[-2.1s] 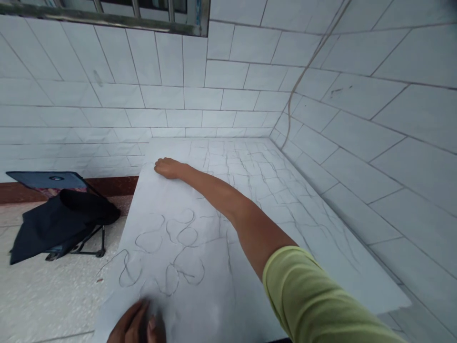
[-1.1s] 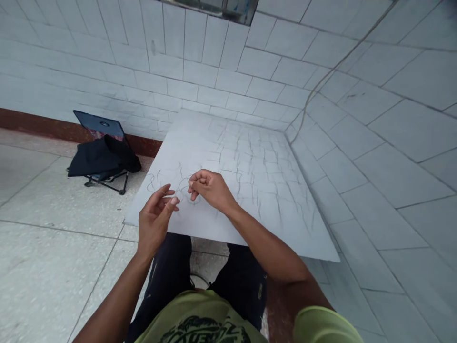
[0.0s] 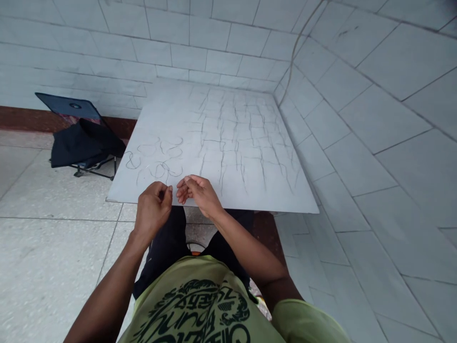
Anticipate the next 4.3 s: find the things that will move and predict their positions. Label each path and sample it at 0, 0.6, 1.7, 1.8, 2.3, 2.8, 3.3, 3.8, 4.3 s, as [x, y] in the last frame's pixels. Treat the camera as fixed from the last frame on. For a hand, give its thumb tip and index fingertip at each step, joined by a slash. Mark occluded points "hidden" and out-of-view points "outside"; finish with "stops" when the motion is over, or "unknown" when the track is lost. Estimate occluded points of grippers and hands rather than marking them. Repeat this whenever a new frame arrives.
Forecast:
thin white wire: [175, 189] [178, 192] [170, 182] [165, 185] [157, 195] [145, 192] [156, 196] [156, 198] [154, 200]
left hand: [171, 189]/[168, 199] [173, 195]/[169, 205] [165, 186]/[163, 193] [160, 184]/[160, 192] [154, 191]/[151, 200] [143, 191]/[140, 199] [145, 196]/[139, 205] [138, 192]/[132, 202] [136, 189]/[129, 200]
right hand: [183, 175]/[178, 187] [186, 172]/[183, 185] [188, 187]/[171, 184] [186, 192]/[170, 189] [180, 199]/[165, 196] [171, 199]/[147, 195] [177, 202]/[169, 205] [182, 210]/[170, 202] [179, 217]/[169, 208]

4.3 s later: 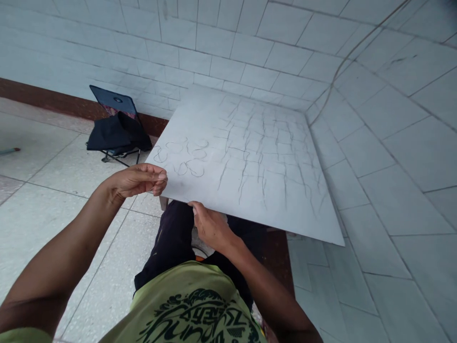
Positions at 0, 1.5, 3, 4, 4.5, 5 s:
thin white wire: [177, 191] [190, 188] [212, 108] hidden hidden hidden
left hand: [166, 178]/[157, 186] [178, 169]/[180, 172] [174, 186]/[176, 173] [177, 185]/[175, 175] stops
right hand: [196, 214]/[188, 203] [199, 209]/[197, 213] [210, 94]/[211, 98] [205, 141]/[203, 139] [206, 134]/[205, 136] [207, 134]/[209, 137]

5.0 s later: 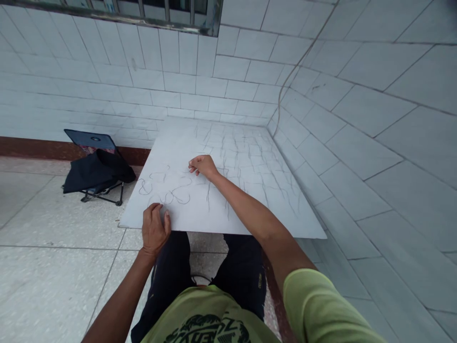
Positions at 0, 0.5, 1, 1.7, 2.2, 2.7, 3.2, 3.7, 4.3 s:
thin white wire: [188, 171] [184, 181] [184, 194] [176, 209] [170, 215] [179, 212] [179, 218] stops
left hand: [168, 214]/[164, 205] [146, 186]/[153, 186] [179, 204]/[181, 208] [169, 203]/[175, 210] [169, 211]/[171, 220] [175, 215]/[182, 223] [177, 228]/[187, 230] [173, 214]/[180, 218] [175, 219]/[180, 222]
right hand: [189, 162]/[191, 165] [189, 176]/[189, 179] [189, 186]/[189, 188] [181, 209]/[180, 214] [179, 209]/[177, 210] [184, 204]/[178, 205] [185, 204]/[179, 203] [183, 211]/[176, 211] [186, 216]/[173, 214]

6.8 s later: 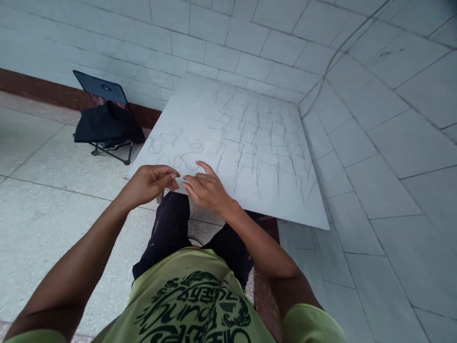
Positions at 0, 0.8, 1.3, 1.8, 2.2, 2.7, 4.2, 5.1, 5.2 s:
thin white wire: [181, 177] [181, 177] [176, 183] [176, 184] [177, 184] [182, 180] [177, 178] [166, 170] [171, 176]
left hand: [179, 178]/[181, 180] [178, 177]/[180, 180] [169, 176]/[171, 180] [168, 174]/[169, 178] [167, 174]/[168, 178] [171, 168]/[172, 174] [175, 174]/[176, 173] [144, 159]/[149, 163] [151, 171]/[155, 176]
right hand: [187, 185]/[182, 184] [183, 184]/[184, 188] [188, 196]/[179, 193] [189, 198]/[179, 197] [190, 201]/[183, 198] [190, 190]/[194, 197] [184, 189]/[174, 189] [189, 181]/[182, 181] [189, 181]/[183, 181]

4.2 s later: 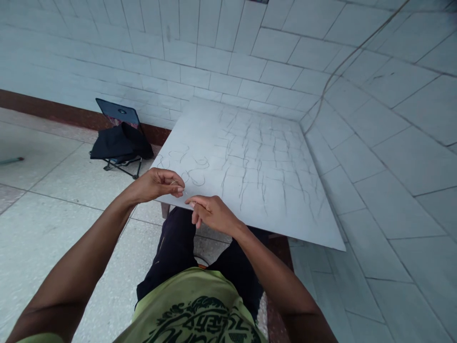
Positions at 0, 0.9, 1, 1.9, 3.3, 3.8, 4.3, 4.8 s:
thin white wire: [185, 193] [175, 186] [179, 192] [197, 198] hidden hidden hidden hidden
left hand: [183, 190]/[184, 189] [156, 176]/[160, 180] [162, 188]/[165, 192] [204, 203]/[203, 208] unknown
right hand: [192, 204]/[182, 204] [197, 196]/[190, 196] [197, 197]/[191, 196] [198, 192]/[195, 186] [242, 207]/[239, 200] [242, 207]/[238, 200] [241, 207]/[239, 198] [241, 209]/[237, 203]

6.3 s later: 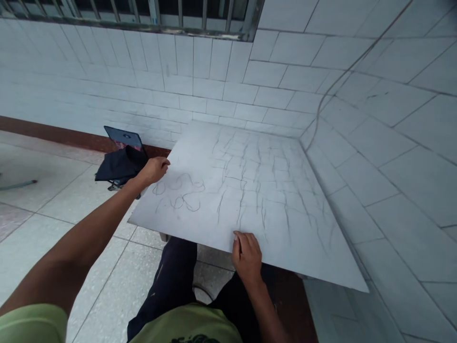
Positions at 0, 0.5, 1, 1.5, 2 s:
thin white wire: [170, 165] [191, 185] [210, 217] [211, 225] [205, 225]
left hand: [167, 167]/[170, 165] [186, 190]/[191, 185] [203, 220]/[203, 215] [206, 226]/[206, 225] [202, 225]/[199, 230]
right hand: [238, 239]/[232, 233] [228, 210]/[221, 208] [229, 211]/[222, 215] [223, 219]/[218, 223] [213, 236]/[209, 229]

